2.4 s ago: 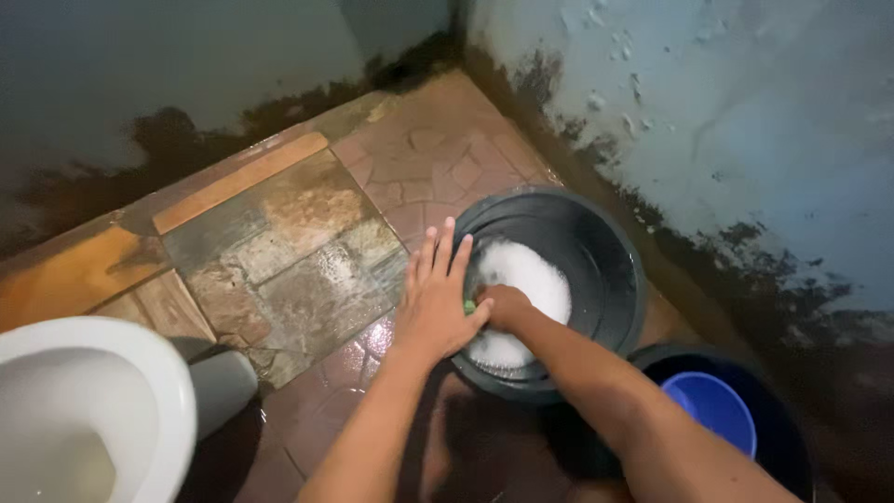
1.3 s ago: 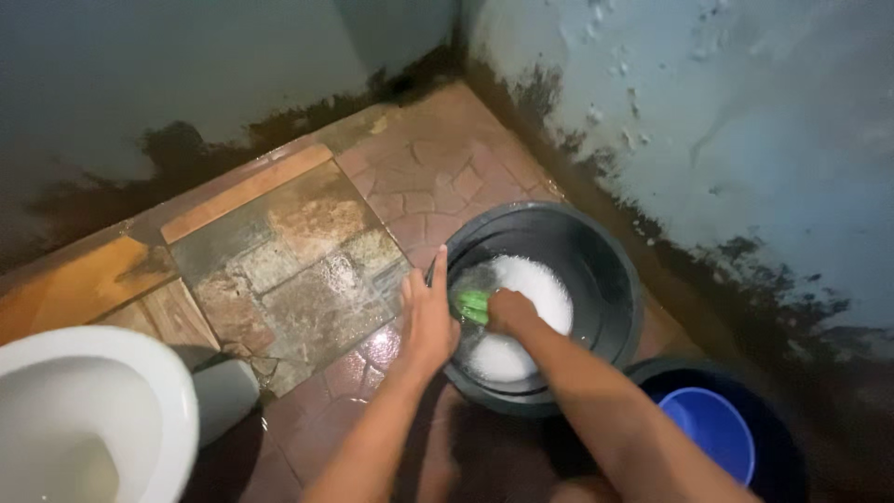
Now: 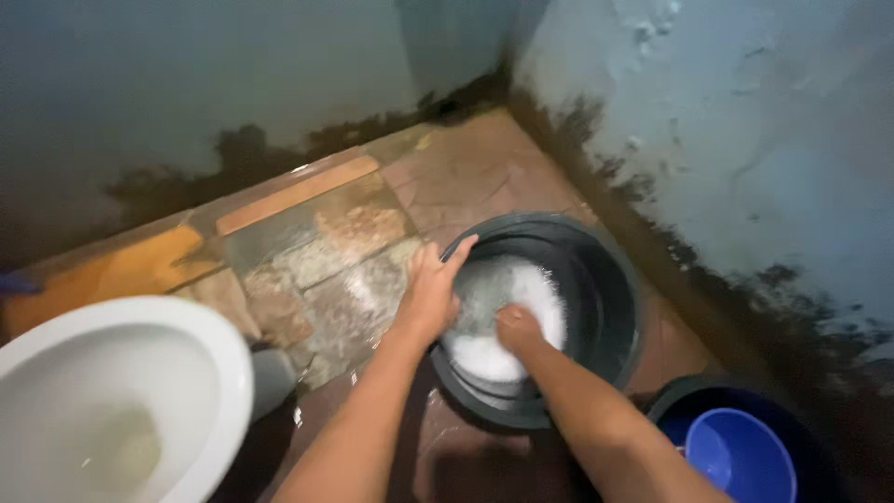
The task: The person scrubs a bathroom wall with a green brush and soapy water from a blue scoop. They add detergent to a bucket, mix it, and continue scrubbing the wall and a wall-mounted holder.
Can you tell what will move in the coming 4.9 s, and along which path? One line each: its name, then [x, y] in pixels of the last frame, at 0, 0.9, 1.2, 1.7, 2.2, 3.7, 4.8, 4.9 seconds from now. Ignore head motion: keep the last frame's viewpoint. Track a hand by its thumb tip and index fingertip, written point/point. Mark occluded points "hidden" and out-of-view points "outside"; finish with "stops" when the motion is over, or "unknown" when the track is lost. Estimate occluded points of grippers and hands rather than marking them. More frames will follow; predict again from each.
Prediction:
green scrub brush: hidden hidden [476, 322] hidden hidden hidden [474, 350] [475, 331]
left hand: [444, 294]/[473, 237] [441, 293]/[470, 235] [440, 293]/[470, 235] [444, 287]/[476, 233] [444, 295]/[475, 235] [440, 290]/[473, 236] [427, 290]/[445, 233] [430, 291]/[441, 232]

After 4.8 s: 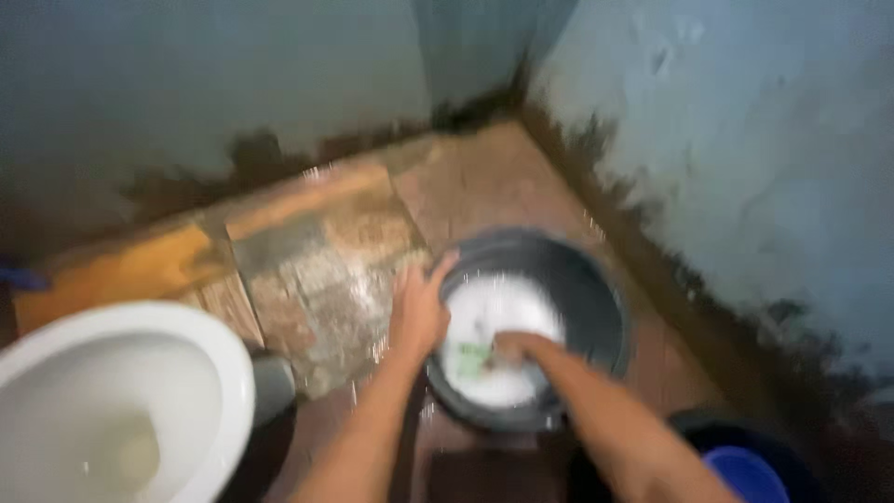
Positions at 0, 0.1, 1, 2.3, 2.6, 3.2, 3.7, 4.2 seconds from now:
green scrub brush: [475, 359] [477, 343] outside hidden hidden hidden hidden hidden
dark gray plastic basin: [525, 328] [530, 330] [556, 257] stops
right hand: [493, 361]/[503, 359] [486, 357]/[493, 360] outside unknown

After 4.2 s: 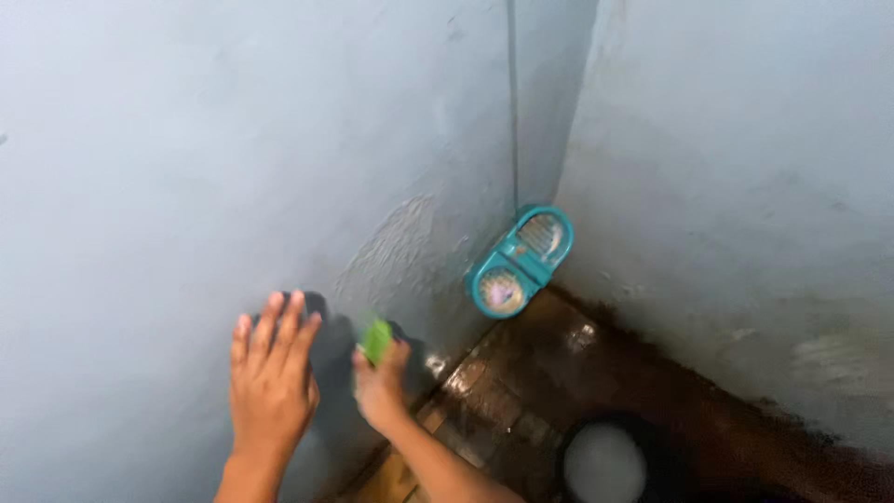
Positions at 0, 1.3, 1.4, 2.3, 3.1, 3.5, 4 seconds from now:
green scrub brush: [374, 342] [606, 416] [594, 427] [578, 459] [567, 456] [519, 403] [491, 403]
left hand: [295, 357]/[312, 318] [513, 385]/[522, 369] [530, 403]/[541, 388] [517, 420]/[518, 411] [447, 391]/[451, 383] [459, 384]/[460, 375] [479, 360]/[465, 340]
right hand: [362, 347]/[390, 321] [607, 414]/[621, 408] [602, 419]/[607, 410] [572, 453]/[590, 458] [552, 449]/[561, 445] [516, 405]/[520, 386] [488, 401]/[493, 382]

